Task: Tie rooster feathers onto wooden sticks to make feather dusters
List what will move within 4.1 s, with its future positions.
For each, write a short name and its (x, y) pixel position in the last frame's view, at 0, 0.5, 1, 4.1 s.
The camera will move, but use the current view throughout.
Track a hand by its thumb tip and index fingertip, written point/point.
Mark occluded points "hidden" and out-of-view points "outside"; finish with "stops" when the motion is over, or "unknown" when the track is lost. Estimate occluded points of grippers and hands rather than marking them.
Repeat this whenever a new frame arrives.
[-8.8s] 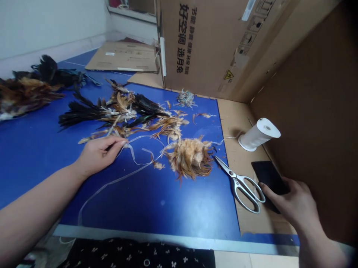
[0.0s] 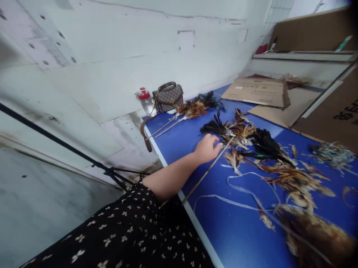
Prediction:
wooden stick: (206, 173) (199, 170) (221, 193) (213, 202)
long black-green feather bundle: (267, 144) (267, 144) (267, 144) outside
left hand: (222, 145)/(220, 143) (220, 154)/(218, 157) (253, 171)/(250, 172) (259, 201)/(253, 194)

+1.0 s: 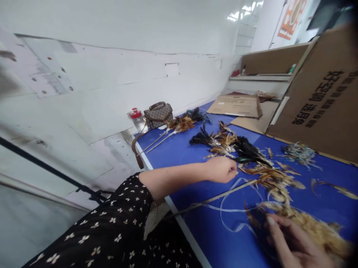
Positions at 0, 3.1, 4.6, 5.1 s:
wooden stick: (211, 199) (205, 210) (215, 220) (216, 222)
long black-green feather bundle: (248, 150) (348, 213) (340, 222) (332, 219)
left hand: (236, 173)/(235, 175) (245, 201)/(240, 196) (278, 233)/(270, 206) (274, 227)/(277, 219)

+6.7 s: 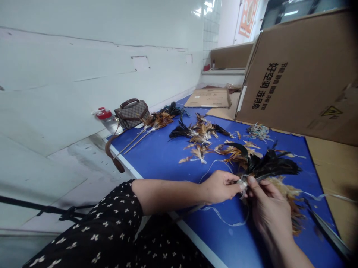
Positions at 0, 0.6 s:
left hand: (255, 189)/(245, 193) (246, 183)/(242, 187)

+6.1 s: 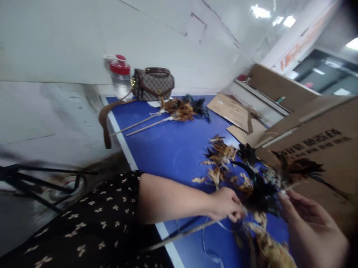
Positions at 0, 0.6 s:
long black-green feather bundle: (262, 194) (263, 175)
brown and dark feather bundle: (254, 144) (274, 199)
left hand: (249, 217)/(243, 215) (257, 206)/(241, 199)

